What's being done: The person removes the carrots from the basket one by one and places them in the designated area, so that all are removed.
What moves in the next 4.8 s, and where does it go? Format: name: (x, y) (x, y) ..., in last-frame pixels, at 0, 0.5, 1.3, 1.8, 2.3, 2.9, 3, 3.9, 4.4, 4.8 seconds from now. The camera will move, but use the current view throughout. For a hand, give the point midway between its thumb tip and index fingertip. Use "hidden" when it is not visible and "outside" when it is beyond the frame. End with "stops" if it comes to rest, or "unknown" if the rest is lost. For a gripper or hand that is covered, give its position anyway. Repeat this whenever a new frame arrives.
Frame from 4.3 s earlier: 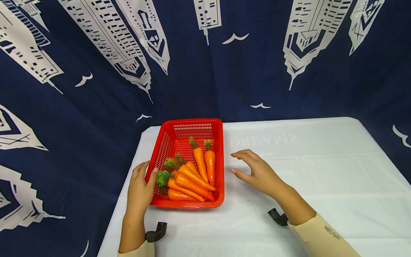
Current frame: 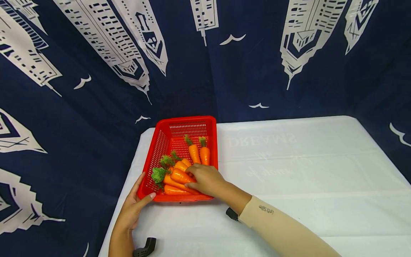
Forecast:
orange toy carrot: (184, 178) (184, 177) (183, 173) (188, 164) (195, 158) (211, 152) (215, 151) (229, 153) (232, 158) (234, 161)
right hand: (190, 179) (190, 179) (189, 172) (195, 164) (202, 157) (218, 150) (222, 149) (237, 151) (239, 155) (241, 157)

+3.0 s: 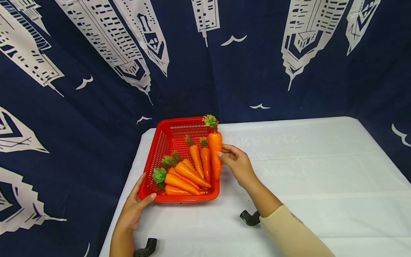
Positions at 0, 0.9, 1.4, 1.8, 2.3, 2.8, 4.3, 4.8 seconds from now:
orange toy carrot: (216, 151) (228, 154) (231, 158) (233, 161) (233, 165) (234, 163) (227, 161) (227, 161)
right hand: (223, 150) (238, 152) (240, 155) (242, 158) (242, 163) (241, 164) (240, 156) (234, 155)

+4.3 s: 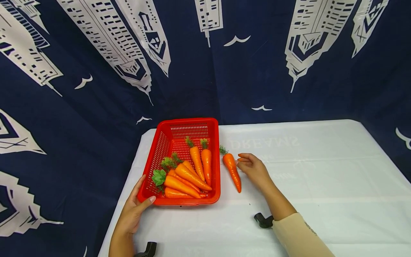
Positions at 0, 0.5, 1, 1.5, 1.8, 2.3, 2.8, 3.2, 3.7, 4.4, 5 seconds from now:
orange toy carrot: (190, 176) (190, 176) (190, 176) (190, 176) (190, 176) (190, 176) (190, 176) (190, 176) (188, 176) (188, 179) (187, 184)
right hand: (241, 159) (236, 157) (225, 160) (215, 164) (208, 166) (198, 167) (192, 166) (189, 165) (186, 167) (185, 171) (185, 178)

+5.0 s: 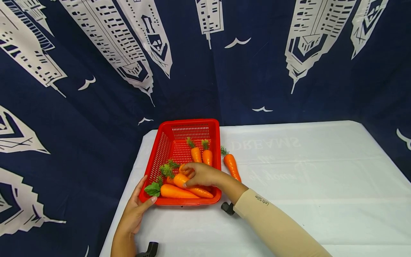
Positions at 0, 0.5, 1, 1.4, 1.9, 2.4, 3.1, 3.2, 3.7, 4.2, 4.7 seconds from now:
orange toy carrot: (188, 184) (187, 184) (185, 180) (186, 171) (190, 163) (197, 156) (209, 152) (209, 151) (220, 150) (231, 156) (237, 160)
right hand: (186, 178) (186, 180) (185, 173) (189, 163) (193, 157) (203, 149) (216, 145) (217, 144) (227, 142) (238, 147) (244, 151)

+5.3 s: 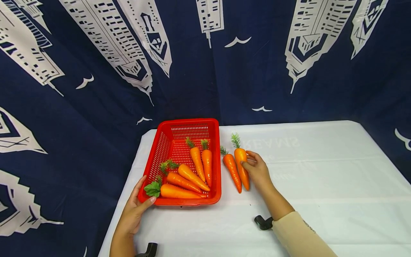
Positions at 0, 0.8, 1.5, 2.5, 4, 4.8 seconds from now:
right hand: (248, 156) (249, 160) (250, 161) (254, 157) (223, 166) (205, 176)

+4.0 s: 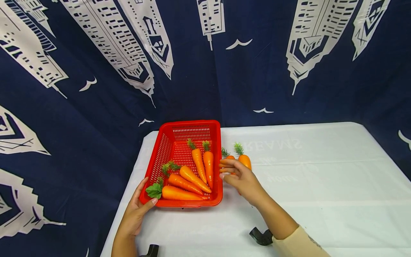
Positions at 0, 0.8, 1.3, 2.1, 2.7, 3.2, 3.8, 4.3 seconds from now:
right hand: (225, 167) (206, 178) (195, 184) (185, 189) (182, 192) (181, 194) stops

